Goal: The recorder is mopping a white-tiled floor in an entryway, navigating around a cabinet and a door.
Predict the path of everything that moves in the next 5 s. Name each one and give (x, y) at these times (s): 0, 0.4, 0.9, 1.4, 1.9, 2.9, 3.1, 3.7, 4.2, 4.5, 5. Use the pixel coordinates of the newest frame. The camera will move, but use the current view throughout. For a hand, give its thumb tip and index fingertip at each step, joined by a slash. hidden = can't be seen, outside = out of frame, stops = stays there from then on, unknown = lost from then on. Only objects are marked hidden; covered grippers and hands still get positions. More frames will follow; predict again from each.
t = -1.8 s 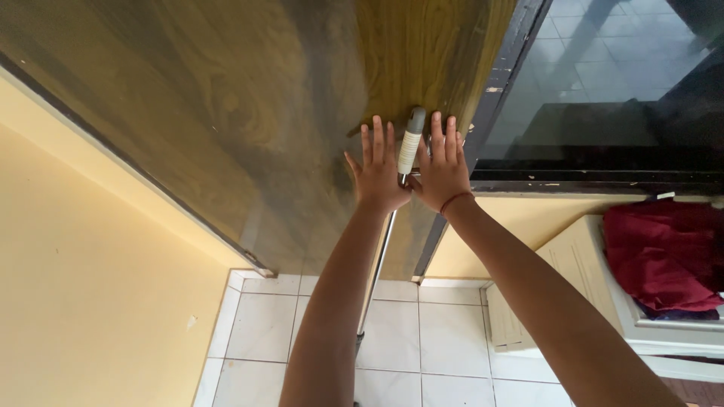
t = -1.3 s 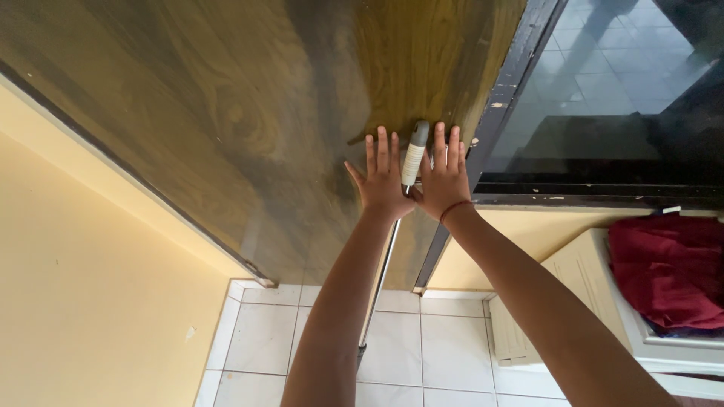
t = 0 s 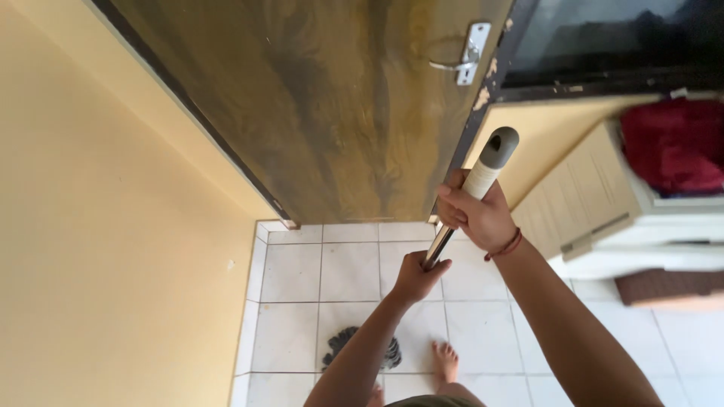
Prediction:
string mop with metal handle: (433, 256) (404, 384) outside outside outside outside outside outside outside outside (229, 397)
left hand: (450, 264)/(432, 276) (428, 380)/(406, 383) outside outside outside (297, 393)/(298, 390) outside outside outside outside (269, 372)/(261, 370)
right hand: (445, 191)/(460, 199) (423, 372)/(445, 390) outside outside outside outside outside outside outside outside outside

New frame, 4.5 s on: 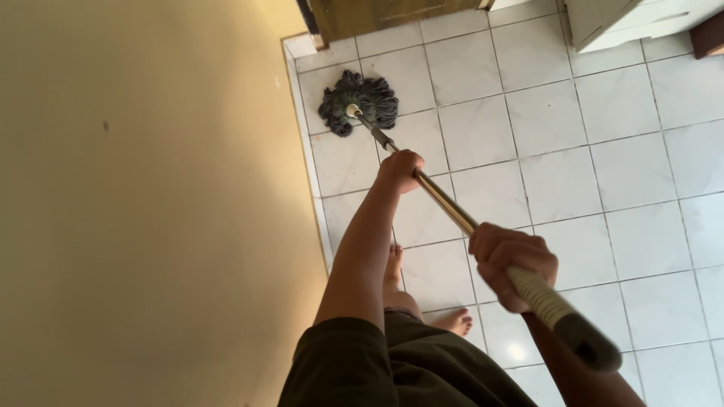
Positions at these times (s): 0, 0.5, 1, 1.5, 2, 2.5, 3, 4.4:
string mop with metal handle: (420, 177) (380, 128) (421, 260) (443, 399) (414, 281) (364, 175) (412, 245) (489, 193)
left hand: (417, 180)/(413, 175) (384, 136)/(375, 136) (416, 241)/(414, 241) (439, 356)/(432, 357) (402, 261)/(399, 259) (367, 178)/(356, 171) (410, 234)/(400, 229) (466, 191)/(463, 184)
right hand: (480, 262)/(498, 274) (414, 191)/(429, 197) outside outside outside (380, 266)/(395, 265) (444, 389)/(468, 396) (533, 300)/(557, 309)

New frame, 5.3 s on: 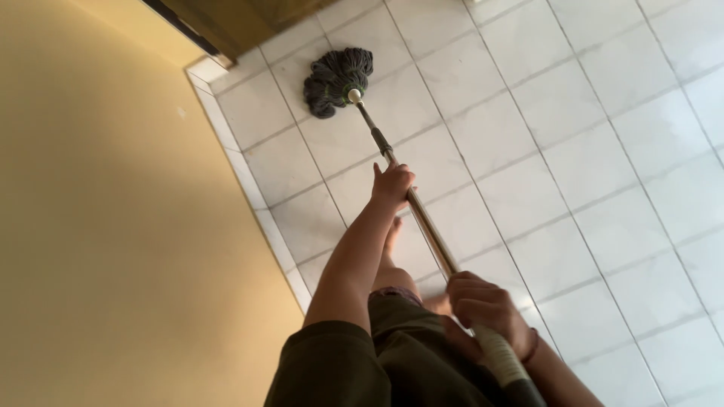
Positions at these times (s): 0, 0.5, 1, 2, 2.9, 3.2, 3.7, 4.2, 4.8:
string mop with metal handle: (412, 199) (516, 316) (498, 215) (488, 84) (631, 258) (632, 188) (575, 36) (588, 39) (696, 170)
left hand: (415, 190)/(409, 186) (497, 294)/(492, 283) (483, 206)/(476, 205) (457, 99)/(461, 92) (583, 242)/(569, 238) (581, 186)/(568, 183) (525, 71)/(521, 63) (541, 69)/(534, 64) (640, 171)/(616, 170)
right hand: (444, 322)/(472, 325) outside (578, 350)/(605, 363) (563, 150)/(591, 145) outside outside (696, 81)/outside (708, 90)/outside outside

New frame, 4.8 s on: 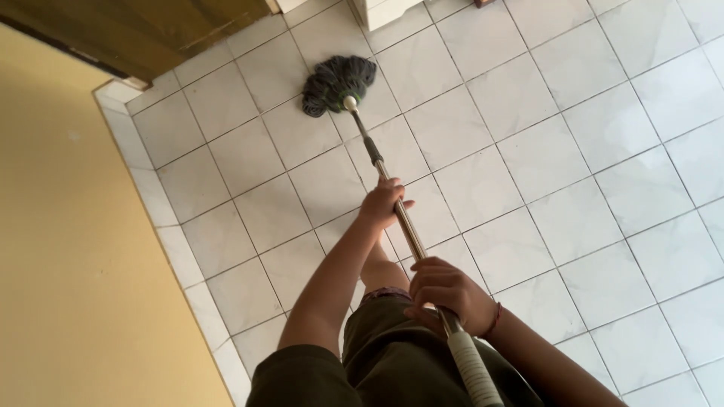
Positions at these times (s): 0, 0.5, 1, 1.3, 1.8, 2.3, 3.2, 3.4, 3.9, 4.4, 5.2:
string mop with metal handle: (400, 211) (417, 221) (391, 91) (378, 46) (428, 110) (539, 224) (507, 63) (496, 51) (545, 104) (655, 200) (590, 58)
left hand: (414, 205)/(397, 203) (424, 212)/(411, 211) (398, 108)/(387, 108) (380, 69)/(371, 70) (421, 119)/(413, 121) (519, 212)/(503, 213) (485, 89)/(473, 91) (473, 79)/(463, 80) (513, 119)/(499, 119) (604, 200)/(588, 198) (551, 85)/(542, 85)
right hand: (405, 312)/(420, 306) (440, 323)/(463, 324) (406, 129)/(426, 125) (392, 66)/(411, 59) (461, 156)/(487, 149) (632, 332)/(671, 338) (594, 67)/(618, 72) (568, 57)/(599, 55) (646, 138)/(679, 138) outside (701, 77)/outside

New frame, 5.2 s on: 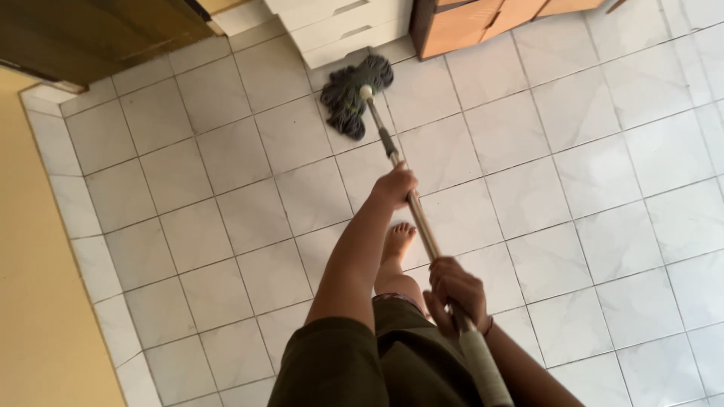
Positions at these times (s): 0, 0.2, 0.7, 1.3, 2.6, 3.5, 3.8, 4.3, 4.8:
string mop with metal handle: (414, 201) (414, 162) (434, 194) (524, 336) (510, 140) (654, 345) (658, 317) (640, 188) (666, 166)
left hand: (417, 193)/(409, 191) (413, 162)/(407, 160) (433, 186)/(424, 185) (511, 302)/(498, 299) (484, 143)/(476, 140) (607, 304)/(591, 301) (607, 281)/(593, 277) (589, 181)/(577, 182) (606, 165)/(593, 163)
right hand: (427, 291)/(446, 305) (435, 221)/(450, 236) (462, 276)/(482, 291) outside (579, 197)/(602, 207) outside outside outside outside

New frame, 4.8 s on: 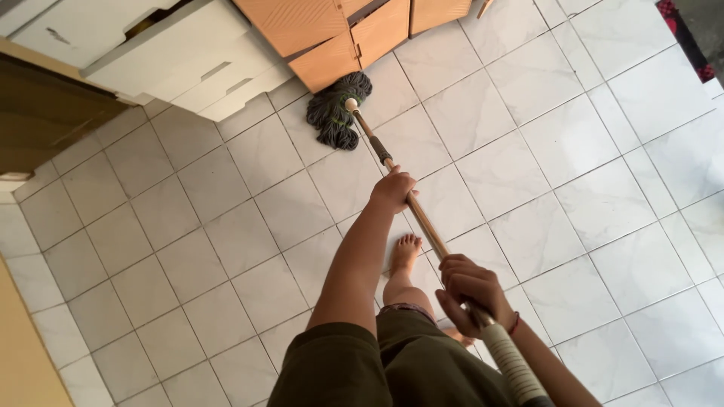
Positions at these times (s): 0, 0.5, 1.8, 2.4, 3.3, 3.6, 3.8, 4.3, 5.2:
string mop with metal handle: (412, 202) (501, 306) (480, 159) (528, 206) (639, 269) (598, 189) (571, 141) (585, 115) outside
left hand: (417, 191)/(408, 191) (492, 270)/(479, 269) (469, 158)/(460, 159) (508, 192)/(497, 193) (594, 242)/(583, 246) (562, 181)/(551, 184) (540, 146)/(528, 147) (551, 125)/(538, 125) (689, 250)/(670, 245)
right hand: (441, 291)/(463, 303) outside (530, 238)/(559, 240) (613, 318)/(647, 324) outside (712, 292)/outside (680, 203)/(715, 204) (696, 177)/outside outside

